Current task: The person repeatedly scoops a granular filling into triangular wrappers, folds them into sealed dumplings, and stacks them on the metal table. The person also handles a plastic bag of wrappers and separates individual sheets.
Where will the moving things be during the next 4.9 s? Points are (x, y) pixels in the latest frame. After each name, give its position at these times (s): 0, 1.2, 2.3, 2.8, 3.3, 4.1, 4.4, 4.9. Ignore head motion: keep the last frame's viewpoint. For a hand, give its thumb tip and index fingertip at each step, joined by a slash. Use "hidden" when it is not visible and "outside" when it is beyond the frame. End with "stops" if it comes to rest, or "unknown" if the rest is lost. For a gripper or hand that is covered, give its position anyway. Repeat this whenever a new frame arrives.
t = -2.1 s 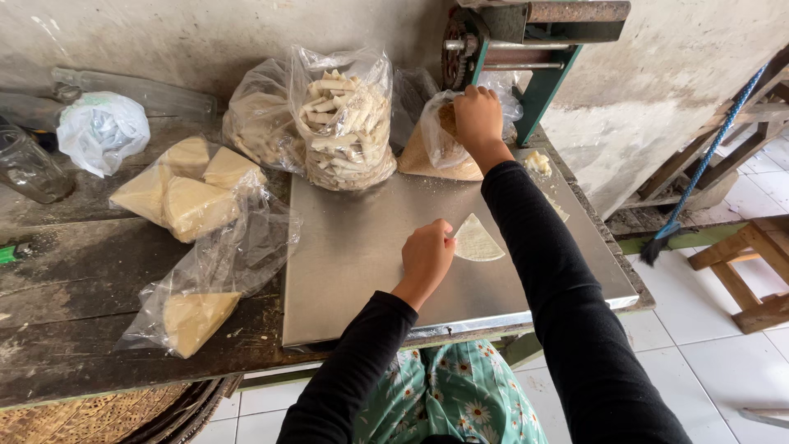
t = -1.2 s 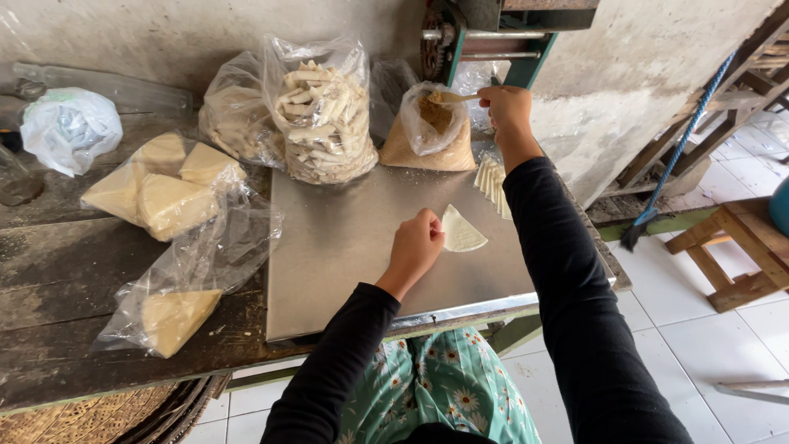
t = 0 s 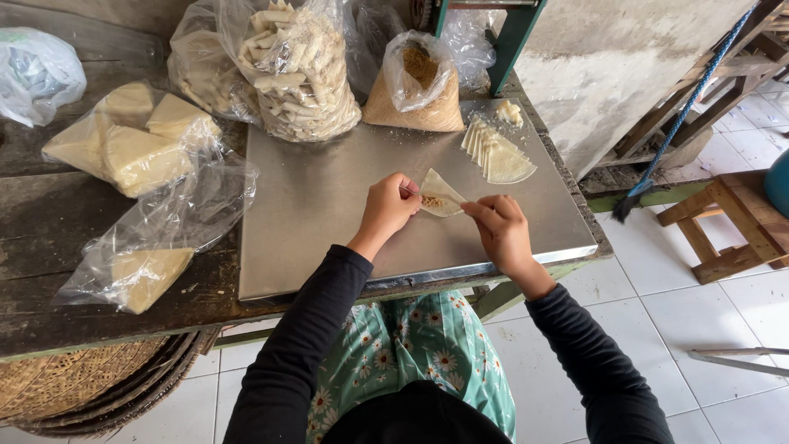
small wooden spoon: (449, 202) (468, 110) hidden hidden hidden hidden hidden hidden
left hand: (417, 197)/(415, 192) (421, 191)/(418, 190) (435, 201)/(432, 202) (432, 201)/(429, 201) (433, 212)/(432, 205) (434, 192)/(428, 185) (434, 198)/(426, 199) (433, 189)/(425, 186)
right hand: (475, 214)/(465, 205) (492, 127)/(490, 123) (466, 202)/(473, 201) (446, 204)/(445, 195) (443, 213)/(440, 201) (445, 186)/(440, 178) (442, 201)/(447, 195) (439, 185)/(445, 181)

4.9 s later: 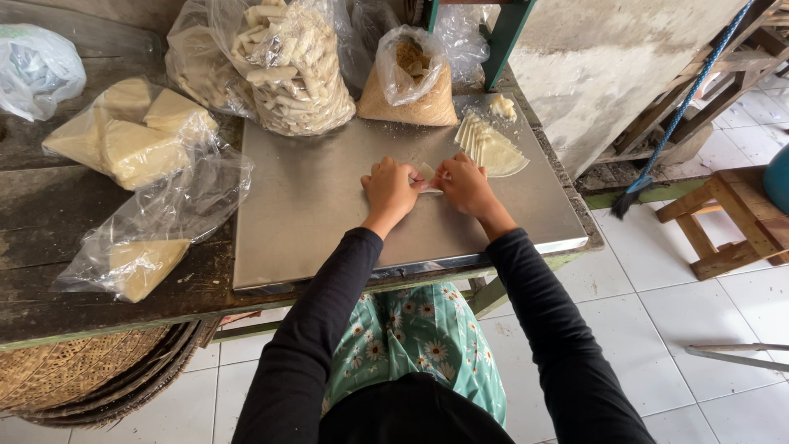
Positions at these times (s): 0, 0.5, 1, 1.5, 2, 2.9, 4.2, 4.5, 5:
triangular pastry wrapper: hidden hidden hidden hidden hidden hidden (486, 122) (413, 170) (426, 173)
left hand: (426, 186)/(419, 183) (422, 185)/(415, 183) (425, 189)/(420, 189) (419, 194)/(415, 189) (423, 146)/(413, 149) outside (444, 169)/(453, 160) (401, 164)/(402, 168) (405, 177)/(404, 169)
right hand: (432, 182)/(439, 178) (435, 182)/(437, 179) (434, 192)/(436, 186) (434, 190)/(441, 185) (427, 141)/(441, 141) (467, 181)/(473, 178) (492, 100)/(494, 100) (415, 172)/(412, 166) (418, 77)/(429, 62)

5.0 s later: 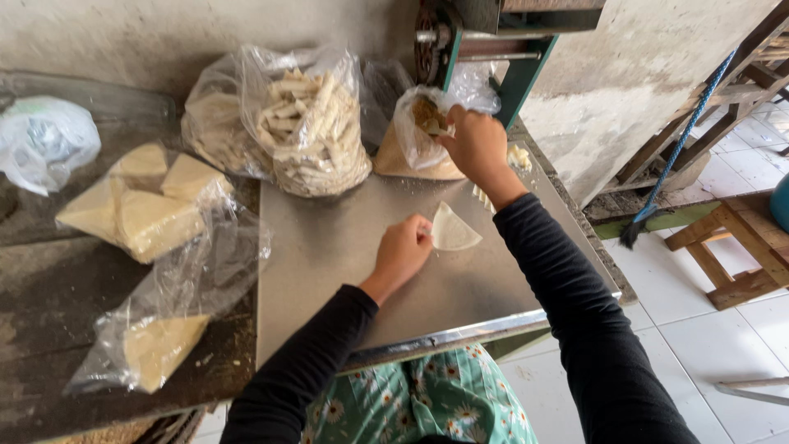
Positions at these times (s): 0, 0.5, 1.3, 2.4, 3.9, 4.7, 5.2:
small wooden spoon: (441, 128) (440, 121) (437, 111) (466, 231) (429, 128) stops
triangular pastry wrapper: (451, 232) (449, 227) (450, 229) (449, 233) (451, 227) (441, 218) (441, 220)
left hand: (430, 236)/(428, 228) (428, 236)/(427, 229) (433, 235)/(429, 229) (430, 242)/(427, 227) (439, 242)/(436, 237) (445, 248)/(441, 237) (444, 237)/(437, 233)
right hand: (440, 139)/(451, 124) (431, 95)/(431, 97) (462, 90)/(457, 95) (496, 233)/(491, 231) (456, 185)/(463, 166) (450, 241)/(451, 230) (449, 239)/(447, 234)

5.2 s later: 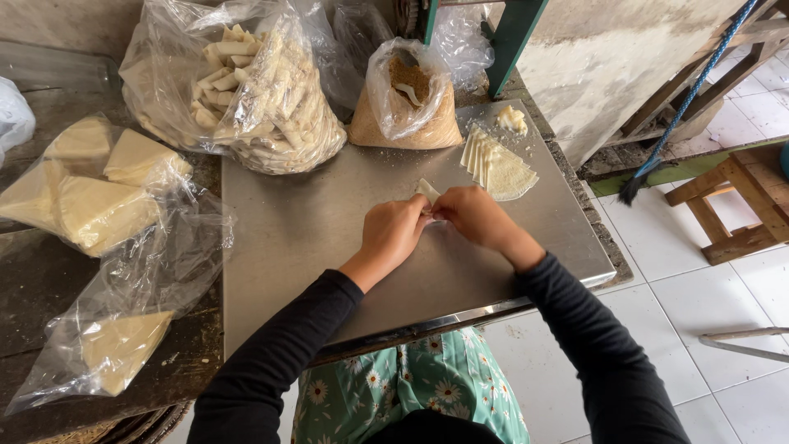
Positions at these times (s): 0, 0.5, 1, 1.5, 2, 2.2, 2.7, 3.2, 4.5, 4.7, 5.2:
triangular pastry wrapper: (428, 197) (428, 198) (428, 203) (427, 198) (430, 197) (433, 205) (433, 196) hidden (203, 88) stops
triangular pastry wrapper: hidden hidden hidden hidden hidden hidden hidden hidden (509, 169) (527, 149) (458, 163)
left hand: (431, 217)/(423, 212) (431, 220)/(421, 219) (428, 208)/(420, 207) (428, 206)/(418, 207) (426, 201)/(421, 202) (424, 208)/(416, 206) (425, 171)/(420, 171) (433, 150)/(427, 127) (498, 180)/(502, 173) (486, 193)/(501, 177) (403, 188)/(401, 179)
right hand: (437, 217)/(435, 212) (439, 216)/(438, 209) (435, 204)/(442, 201) (436, 200)/(441, 197) (440, 199)/(439, 195) (442, 208)/(445, 203) (433, 169)/(445, 164) (497, 125)/(497, 131) (516, 169)/(517, 167) (550, 133)/(551, 132) (464, 159)/(462, 157)

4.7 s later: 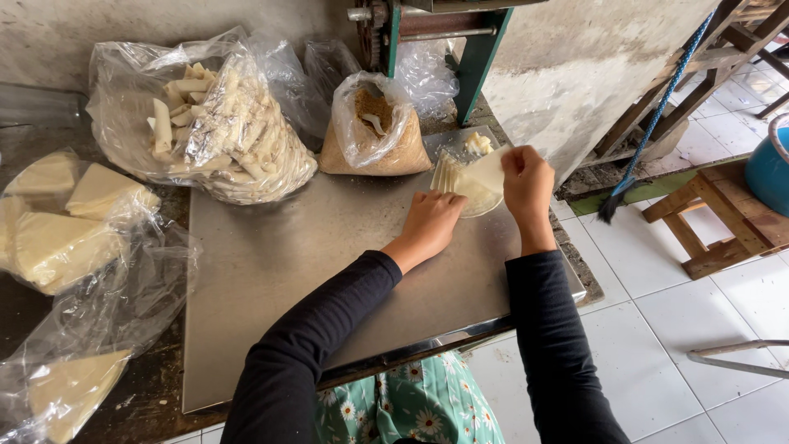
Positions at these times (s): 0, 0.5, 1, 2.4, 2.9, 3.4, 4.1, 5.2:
small wooden spoon: (372, 123) (372, 123) (372, 123) (397, 93) (416, 223) (390, 248) (399, 197) hidden
triangular pastry wrapper: (486, 171) (414, 188) (396, 228) (391, 235) stops
left hand: (448, 216)/(462, 199) (362, 214)/(361, 205) (379, 240)/(365, 236) (370, 243)/(367, 236) (367, 242)/(367, 234) (366, 240)/(365, 232) (369, 233)/(368, 231) (381, 244)/(377, 235)
right hand: (506, 156)/(507, 155) (418, 184)/(417, 183) (386, 138)/(390, 129) (431, 85)/(427, 88) (446, 215)/(441, 214) (420, 277)/(401, 258) (418, 221)/(418, 213) (410, 236)/(418, 234)

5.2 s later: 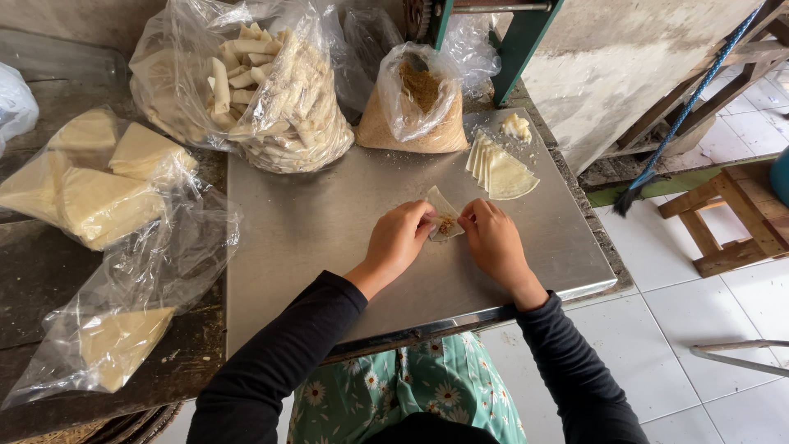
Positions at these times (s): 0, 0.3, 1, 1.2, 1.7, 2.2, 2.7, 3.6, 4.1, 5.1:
right hand: (461, 218)/(468, 216) (455, 224)/(460, 209) (451, 207)/(447, 191) (470, 219)/(476, 210) (448, 213)/(445, 210) (440, 221)/(441, 216) (441, 242)/(438, 225) (440, 247)/(438, 227) (438, 222)/(440, 218) (437, 214)/(444, 209)

